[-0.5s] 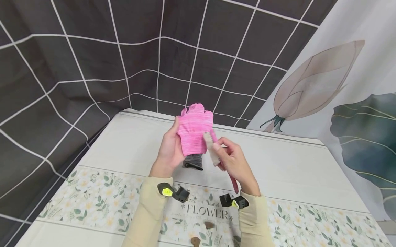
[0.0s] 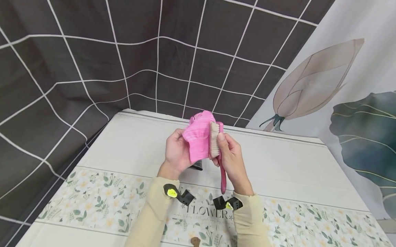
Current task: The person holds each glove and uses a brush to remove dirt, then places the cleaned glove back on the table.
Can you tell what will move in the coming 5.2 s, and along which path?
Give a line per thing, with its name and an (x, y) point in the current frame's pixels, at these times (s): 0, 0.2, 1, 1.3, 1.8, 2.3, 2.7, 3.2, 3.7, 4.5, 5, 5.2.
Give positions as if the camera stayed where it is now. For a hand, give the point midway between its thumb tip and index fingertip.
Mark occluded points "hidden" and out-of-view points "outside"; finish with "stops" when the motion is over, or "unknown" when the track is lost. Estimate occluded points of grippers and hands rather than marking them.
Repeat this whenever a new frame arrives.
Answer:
pink knit glove: (199, 137) (197, 137) (199, 143) (200, 141) (193, 139) (188, 146) (188, 149) (200, 149) (196, 145) (202, 143) (194, 136) (192, 136)
pink-handled cleaning brush: (219, 149) (218, 149) (218, 150) (218, 149) (218, 148) (212, 153) (206, 154) (217, 148) (211, 146) (216, 146) (205, 148) (204, 150)
small brown dirt clump: hidden hidden hidden hidden hidden hidden (190, 145) (204, 147) (204, 146) (203, 145) (201, 142) (200, 141)
left hand: (194, 123) (196, 131) (202, 133) (211, 133) (197, 128) (187, 139) (193, 143) (206, 140) (199, 136) (203, 136) (190, 131) (188, 130)
right hand: (220, 142) (219, 142) (216, 139) (217, 138) (218, 139) (210, 144) (205, 148) (215, 140) (210, 144) (214, 140) (202, 148) (203, 149)

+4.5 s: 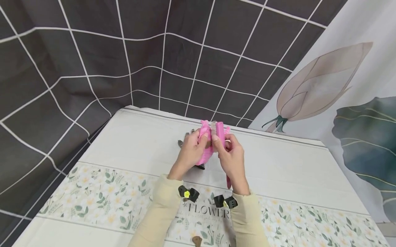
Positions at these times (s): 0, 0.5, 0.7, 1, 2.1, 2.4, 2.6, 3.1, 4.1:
pink knit glove: (207, 142) (198, 135) (196, 135) (203, 137) (202, 139) (201, 138) (201, 139) (201, 139) (197, 140)
pink-handled cleaning brush: (222, 145) (211, 148) (209, 149) (226, 145) (213, 145) (211, 146) (213, 145) (222, 146) (214, 145)
left hand: (209, 135) (194, 130) (193, 129) (203, 130) (204, 129) (202, 130) (201, 130) (200, 130) (196, 131)
right hand: (219, 139) (208, 147) (208, 148) (224, 139) (213, 142) (210, 144) (212, 142) (222, 139) (213, 143)

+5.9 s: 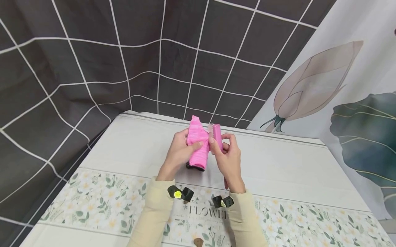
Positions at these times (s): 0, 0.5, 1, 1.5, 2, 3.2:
pink knit glove: (198, 143) (200, 143) (197, 150) (186, 149) (166, 147) hidden
pink-handled cleaning brush: (218, 146) (222, 147) (227, 154) (237, 153) (254, 153) hidden
left hand: (204, 138) (204, 138) (202, 144) (191, 144) (164, 137) unknown
right hand: (220, 142) (223, 143) (226, 149) (237, 145) (253, 144) unknown

